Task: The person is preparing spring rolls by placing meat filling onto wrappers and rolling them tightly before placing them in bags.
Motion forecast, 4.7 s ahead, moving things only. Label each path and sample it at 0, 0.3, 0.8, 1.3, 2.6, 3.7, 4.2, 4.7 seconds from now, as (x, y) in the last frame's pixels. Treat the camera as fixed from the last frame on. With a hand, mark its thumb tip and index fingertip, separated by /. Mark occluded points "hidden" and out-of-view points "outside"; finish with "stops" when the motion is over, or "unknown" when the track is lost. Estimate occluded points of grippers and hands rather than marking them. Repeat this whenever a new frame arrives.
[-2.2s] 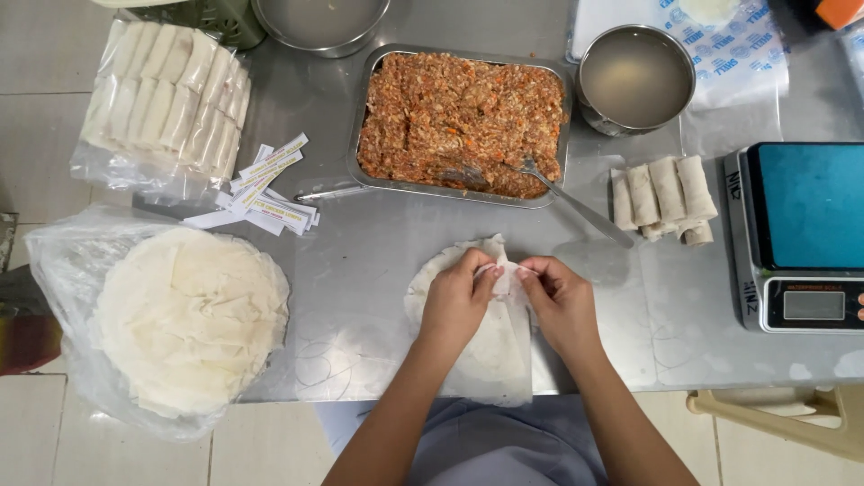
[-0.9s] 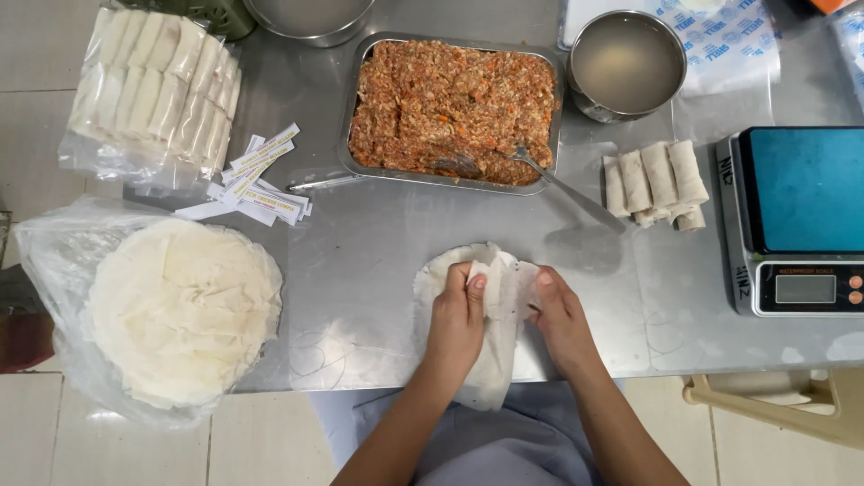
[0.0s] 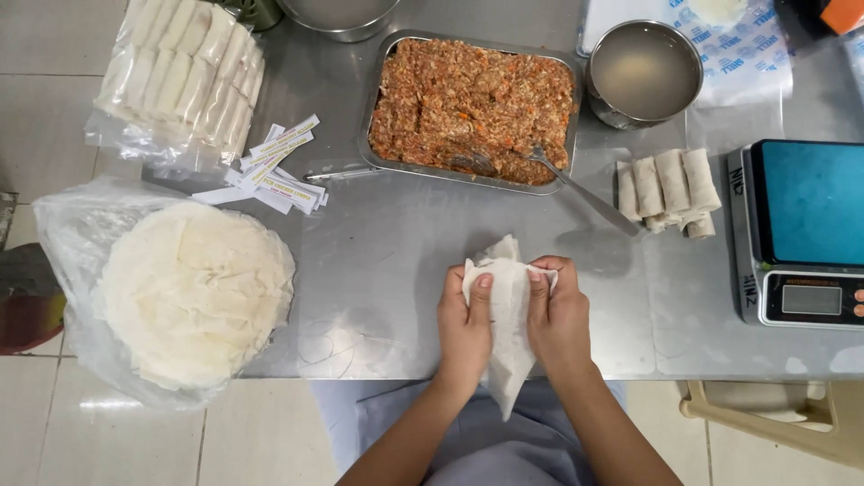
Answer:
thin white spring roll wrapper: (509, 319) (514, 312) (507, 297) (453, 313) (504, 284) (515, 298) (521, 299) (513, 301)
left hand: (485, 273)/(486, 282) (466, 272)/(472, 284) (459, 294)/(458, 301) (478, 342)/(434, 274) (487, 334)/(499, 326) (501, 303)/(513, 278) (515, 298)/(511, 273) (480, 258)/(502, 249)
right hand: (538, 271)/(538, 273) (568, 275)/(564, 276) (573, 289)/(563, 290) (478, 304)/(480, 302) (535, 318)/(532, 296) (534, 305)/(544, 287) (530, 291)/(523, 261) (535, 282)/(528, 269)

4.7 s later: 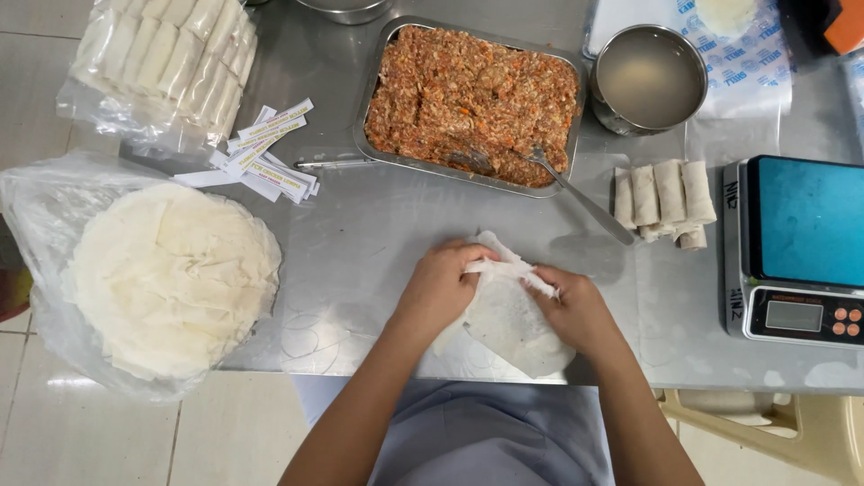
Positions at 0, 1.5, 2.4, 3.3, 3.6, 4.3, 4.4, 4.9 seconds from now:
thin white spring roll wrapper: (505, 308) (498, 276) (449, 256) (432, 274) (430, 277) (437, 309) (442, 309) (473, 300)
metal fork: (581, 197) (581, 197) (572, 186) (527, 185) (470, 311) (489, 266) (560, 199) (588, 208)
left hand: (474, 263)/(496, 255) (186, 243)/(118, 211) (378, 330)/(376, 341) (424, 365)/(422, 348) (433, 354)/(426, 354) (436, 385)/(431, 383) (426, 370)/(429, 360) (469, 282)/(474, 271)
right hand: (527, 289)/(521, 275) (559, 251)/(549, 228) (584, 210)/(585, 184) (581, 213)/(550, 186) (513, 332)/(486, 311) (546, 297)/(520, 290) (607, 234)/(602, 226) (415, 347)/(411, 332)

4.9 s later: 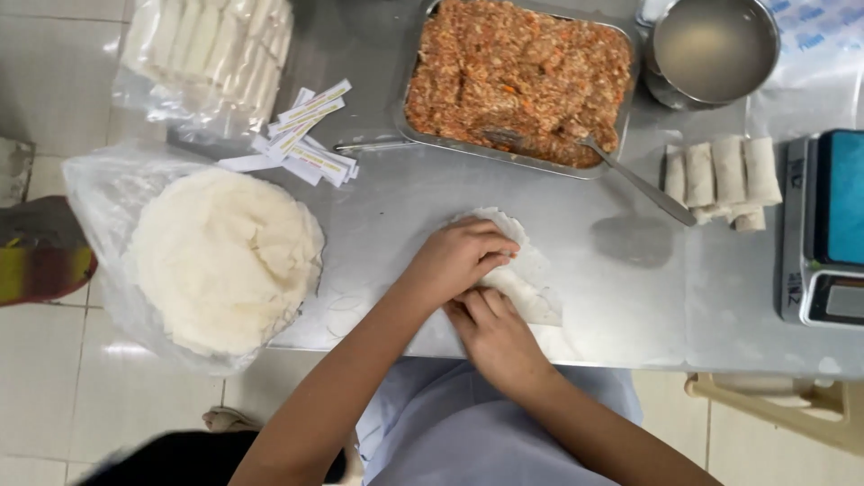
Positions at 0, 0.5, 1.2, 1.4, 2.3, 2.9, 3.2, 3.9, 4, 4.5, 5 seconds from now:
thin white spring roll wrapper: (513, 277) (479, 272) (489, 267) (487, 263) (484, 251) (479, 293) (472, 291) (488, 278) (485, 278) (493, 276) (493, 254)
left hand: (509, 259)/(514, 248) (479, 316)/(472, 313) (451, 309)/(462, 304) (480, 306)/(500, 306) (485, 305)/(502, 293) (489, 338)/(502, 330) (490, 334)/(493, 328) (483, 315)/(478, 296) (476, 311)/(474, 297) (483, 282)/(478, 274) (481, 248)/(481, 242)
right hand: (454, 322)/(450, 309) (488, 327)/(479, 307) (463, 305)/(454, 262) (500, 311)/(495, 272) (565, 279)/(549, 240) (545, 357)/(514, 266) (502, 327)/(464, 257) (495, 318)/(490, 300) (495, 312)/(492, 296) (516, 290)/(515, 279) (522, 260)/(515, 248)

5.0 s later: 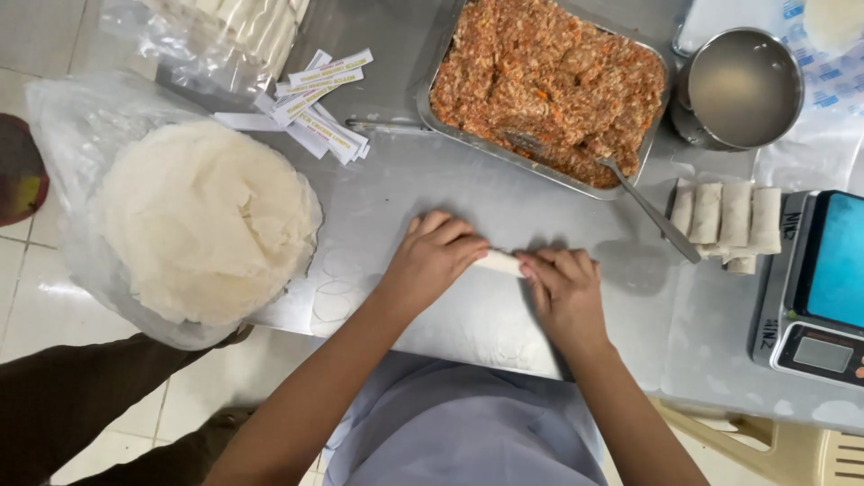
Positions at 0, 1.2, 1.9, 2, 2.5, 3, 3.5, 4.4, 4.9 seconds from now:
thin white spring roll wrapper: (501, 262) (688, 190) (754, 197) (694, 193) (740, 218) stops
thin white spring roll wrapper: (229, 209) (235, 223) (225, 210) (247, 208) (461, 268) (477, 283) (487, 252) (487, 256) (472, 255)
metal fork: (651, 209) (651, 209) (651, 209) (651, 209) (651, 209) (651, 209) (651, 209) (630, 185) (628, 181)
left hand: (486, 252)/(486, 246) (248, 268)/(247, 254) (195, 236)/(202, 233) (223, 244)/(231, 239) (379, 155)/(385, 132) (458, 253)/(447, 200) (445, 301)/(461, 305) (505, 239)/(523, 231) (448, 326)/(447, 317)
right hand: (524, 270)/(518, 258) (665, 215)/(696, 206) (743, 220)/(777, 201) (695, 209)/(709, 201) (526, 275)/(513, 258) (565, 280)/(559, 266) (549, 361)/(533, 333) (646, 214)/(641, 179) (689, 226)/(646, 185)

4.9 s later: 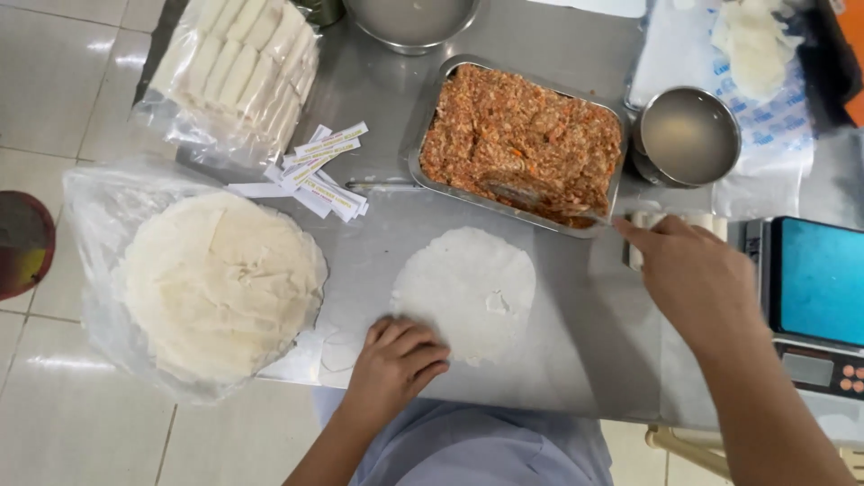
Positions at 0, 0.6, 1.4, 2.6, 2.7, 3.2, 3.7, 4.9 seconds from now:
thin white spring roll wrapper: (466, 294) (465, 293) (463, 316) (459, 314) (460, 314) (479, 310) (479, 323) (465, 332)
metal fork: (601, 219) (480, 326) (605, 206) (597, 245) stops
left hand: (449, 364)/(447, 355) (445, 340)/(440, 361) (449, 365)/(451, 364) (400, 363)/(410, 347) (396, 345)/(410, 334) (469, 345)/(484, 335) (459, 347)/(474, 337) (462, 374)/(474, 371)
right hand: (659, 256)/(618, 221) (535, 361)/(500, 330) (644, 246)/(615, 212) (422, 352)/(419, 351) (427, 346)/(423, 334) (511, 350)/(507, 339) (522, 320)/(528, 317) (542, 336)/(521, 246)

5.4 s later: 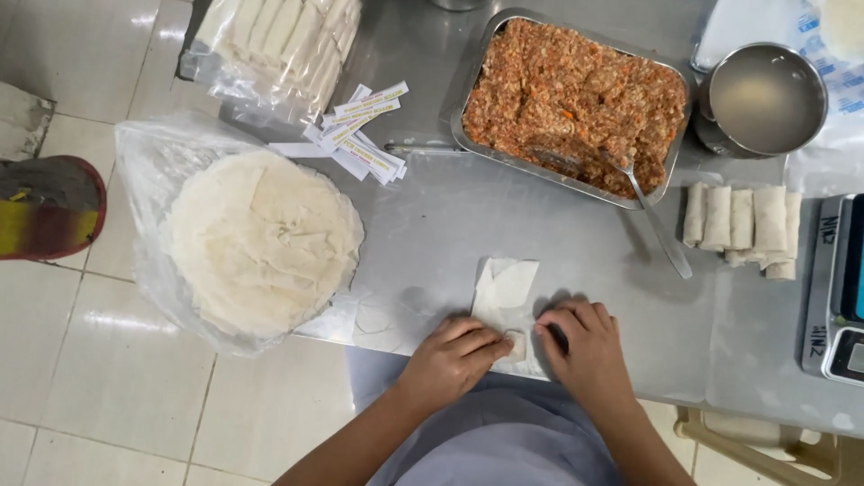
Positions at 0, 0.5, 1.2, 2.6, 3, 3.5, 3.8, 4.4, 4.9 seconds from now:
thin white spring roll wrapper: (505, 305) (500, 310) (502, 287) (624, 291) (772, 213) (758, 247) (758, 247) hidden hidden
left hand: (500, 348)/(511, 344) (495, 356)/(492, 339) (491, 308)/(493, 300) (579, 338)/(562, 309) (419, 313)/(432, 298) (687, 252)/(749, 175) (692, 246)/(776, 202) (718, 287)/(811, 228) (730, 288)/(822, 230)
right hand: (540, 331)/(543, 328) (512, 351)/(506, 336) (504, 313)/(500, 295) (633, 322)/(639, 324) (813, 227)/(802, 199) (773, 322)/(820, 255) outside (750, 330)/(836, 265) (762, 325)/(816, 266)

